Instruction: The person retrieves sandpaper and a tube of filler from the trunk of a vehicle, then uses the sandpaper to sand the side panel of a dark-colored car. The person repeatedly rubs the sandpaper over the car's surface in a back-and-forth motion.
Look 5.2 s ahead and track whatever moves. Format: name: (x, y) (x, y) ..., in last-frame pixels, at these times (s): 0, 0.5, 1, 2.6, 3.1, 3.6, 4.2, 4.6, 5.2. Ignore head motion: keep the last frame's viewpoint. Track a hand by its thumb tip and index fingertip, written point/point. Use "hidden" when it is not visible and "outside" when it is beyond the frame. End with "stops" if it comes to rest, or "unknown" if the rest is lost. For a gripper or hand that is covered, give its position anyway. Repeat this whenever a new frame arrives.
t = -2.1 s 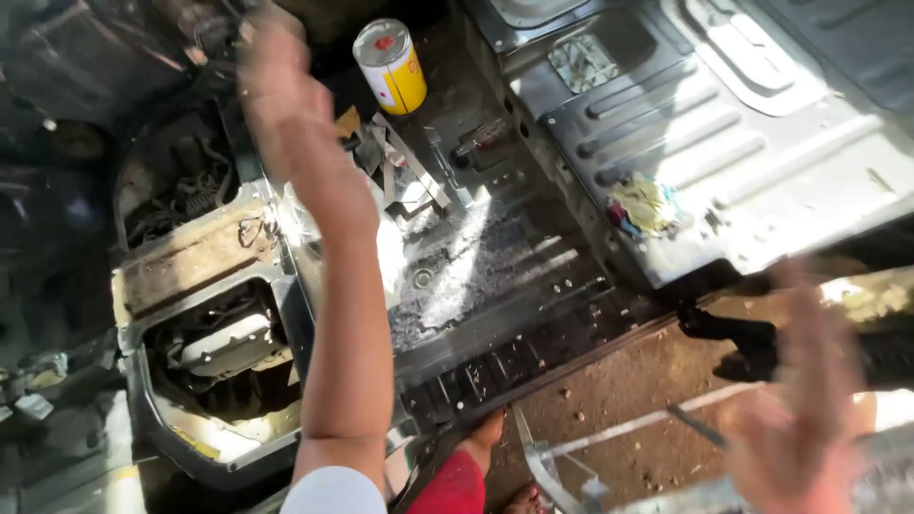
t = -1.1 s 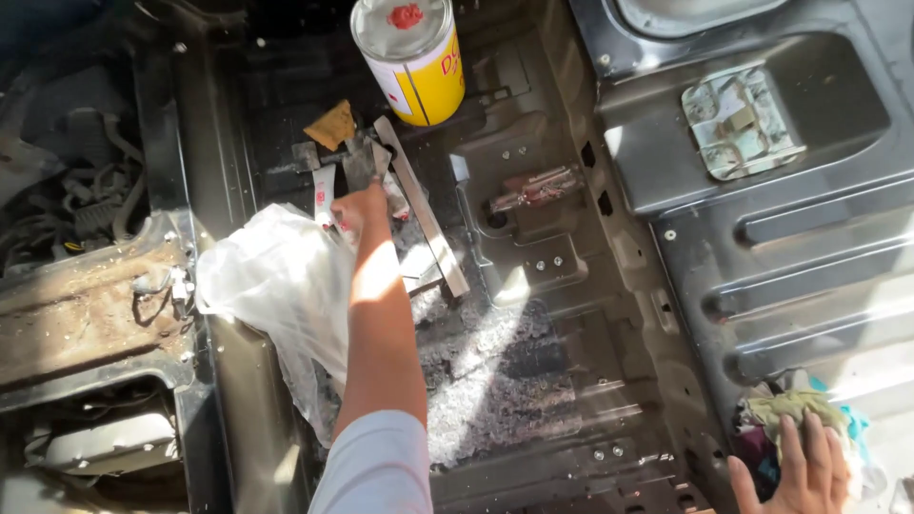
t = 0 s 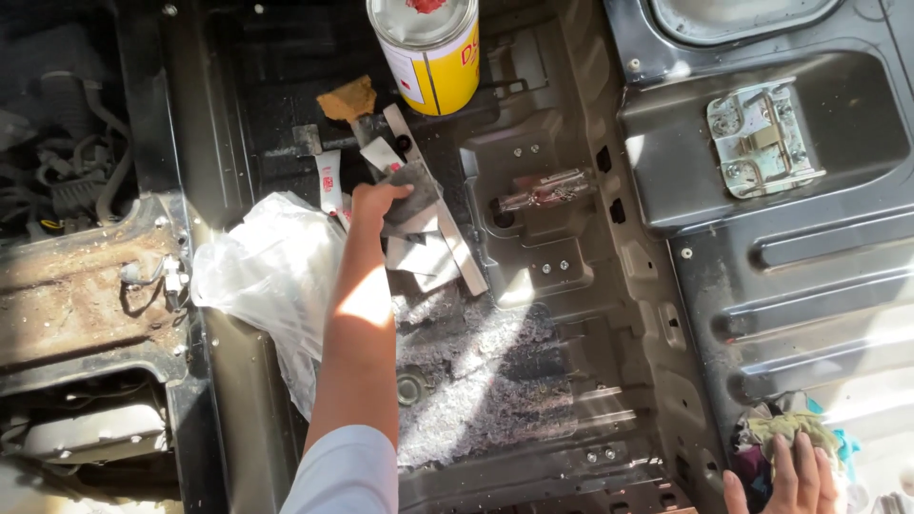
yellow can of body filler: (427, 50) (427, 50) (427, 50) (408, 45) (429, 92) (427, 131) (398, 170) (442, 293) outside
bundle of metal scrapers, sandpaper and small tube: (417, 211) (417, 235) (503, 325) hidden hidden hidden (456, 199) (515, 351) outside
left hand: (409, 184)/(361, 188) (404, 227)/(378, 219) (501, 331)/(469, 276) (367, 18)/(350, 26) (399, 126)/(385, 126) (392, 109)/(388, 98) (377, 142)/(385, 125) (417, 272)/(446, 240) outside
right hand: (730, 466)/(778, 437) (692, 442)/(747, 408) (500, 343)/(531, 292) unknown

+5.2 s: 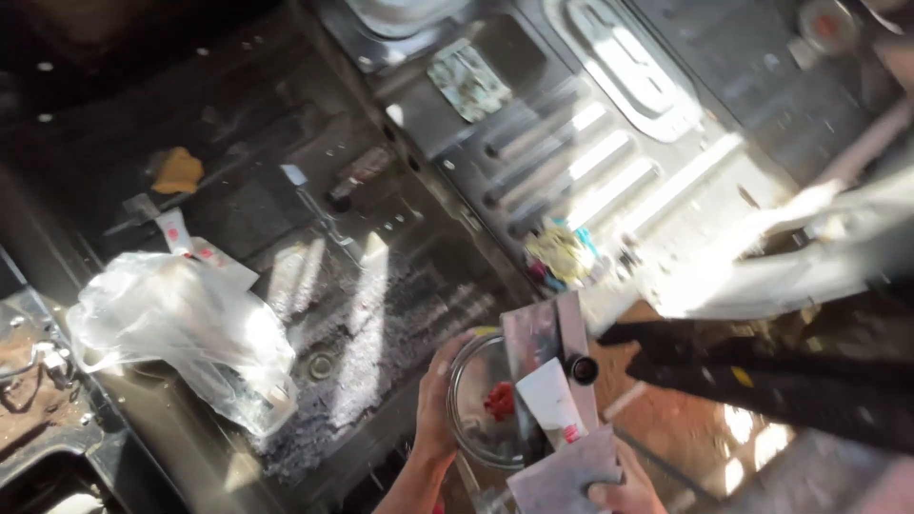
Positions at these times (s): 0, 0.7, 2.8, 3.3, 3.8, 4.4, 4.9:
yellow can of body filler: (493, 400) outside hidden hidden outside stops
bundle of metal scrapers, sandpaper and small tube: (560, 428) outside hidden hidden outside stops
white tube with red cap: (174, 233) hidden (187, 225) (254, 224) (583, 504) outside outside
left hand: (444, 358)/(471, 338) outside (202, 242)/(187, 230) (247, 231)/(234, 243) (572, 429)/(551, 454) outside outside
right hand: (583, 486)/(564, 465) outside unknown

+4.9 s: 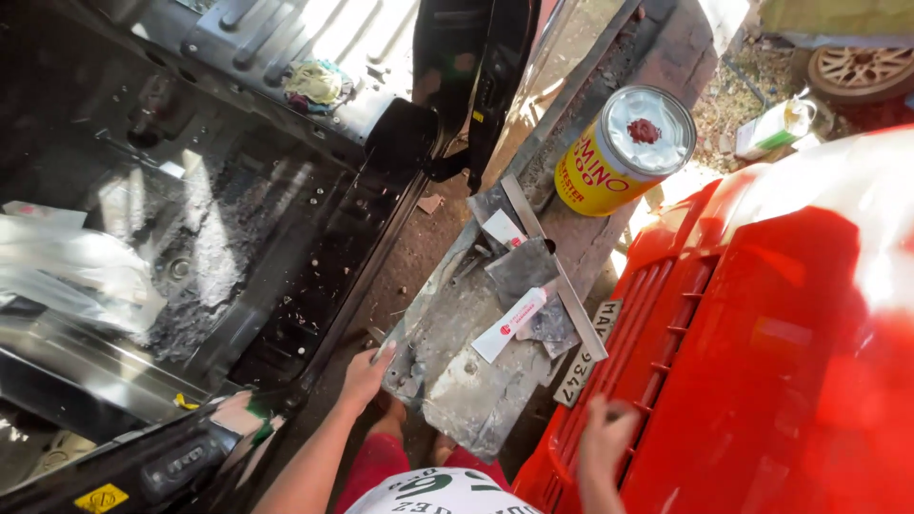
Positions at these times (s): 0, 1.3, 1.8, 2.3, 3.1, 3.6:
dark sliding van door: (471, 79) (471, 79) (493, 33) (476, 52) (357, 216) (205, 331)
left hand: (393, 342)/(392, 362) (469, 214)/(456, 203) (572, 52)/(577, 23) (539, 88)/(546, 62) (404, 254)/(406, 230) (255, 401)/(242, 384)
right hand: (588, 382)/(594, 388) (542, 423)/(538, 429) unknown

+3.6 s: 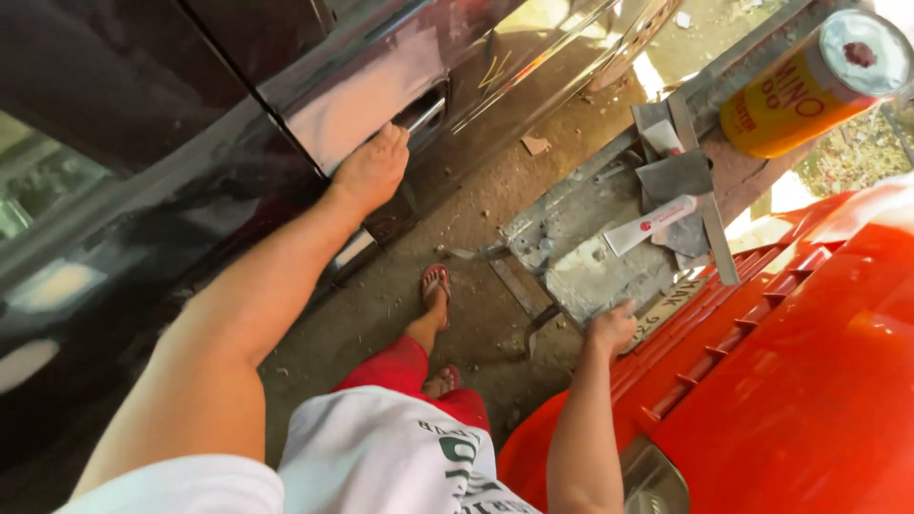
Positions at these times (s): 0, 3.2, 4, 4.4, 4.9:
long worn wooden bench: (685, 171) (712, 156) (666, 175) (670, 177) (649, 190)
dark sliding van door: (386, 86) (415, 68) stops
right hand: (632, 299)/(619, 315) (616, 298)/(622, 298) (615, 290)/(621, 304) (611, 290)/(616, 304) (583, 308)/(588, 320)

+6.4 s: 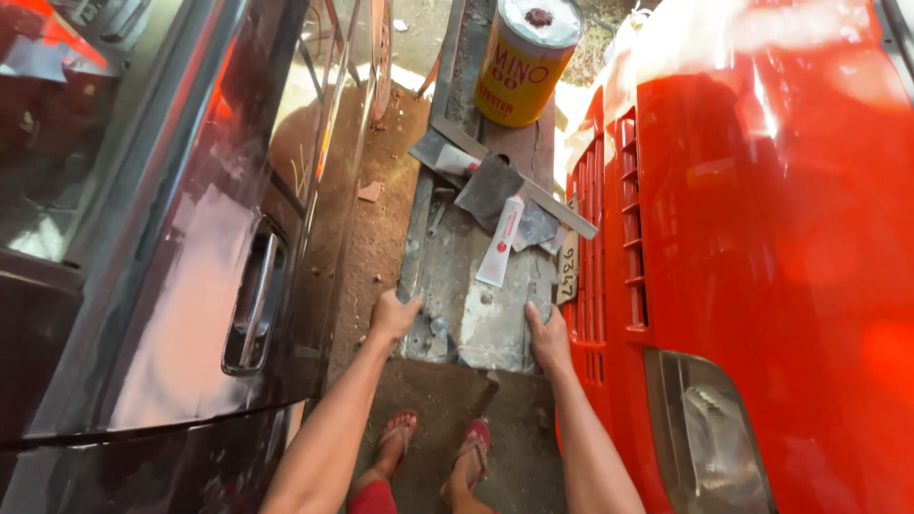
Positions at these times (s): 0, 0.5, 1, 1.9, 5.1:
bundle of metal scrapers, sandpaper and small tube: (493, 190) (493, 190) (493, 190) (493, 190) (460, 261)
long worn wooden bench: (490, 178) (487, 202) (475, 211) hidden hidden
left hand: (422, 303)/(412, 300) (420, 317)/(409, 310) (410, 350)/(403, 347) (406, 370)/(376, 365) outside
right hand: (529, 303)/(538, 305) (531, 317)/(540, 318) (523, 343)/(535, 338) (548, 332)/(565, 309) (474, 223)/(494, 215)

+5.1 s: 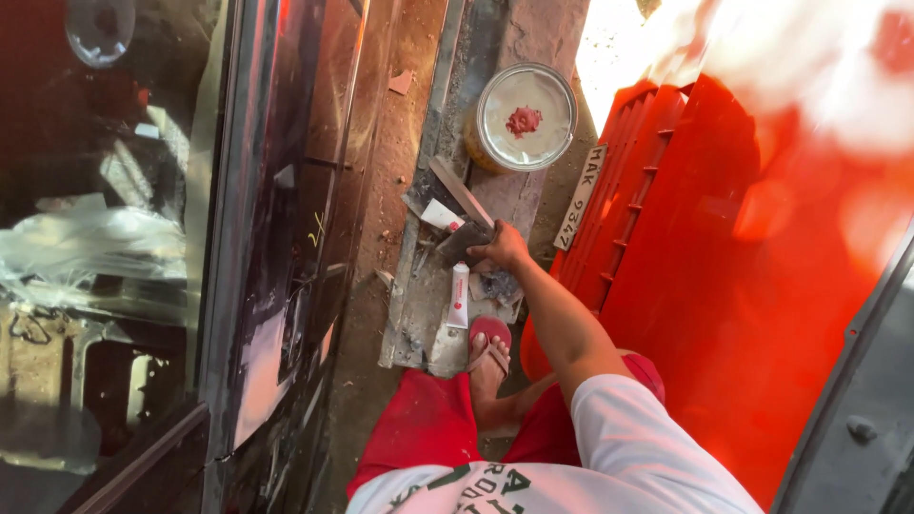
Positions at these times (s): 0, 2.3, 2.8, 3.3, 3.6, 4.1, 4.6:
bundle of metal scrapers, sandpaper and small tube: (464, 240) outside hidden hidden hidden hidden hidden
right hand: (467, 253)/(492, 234) (521, 69)/outside unknown

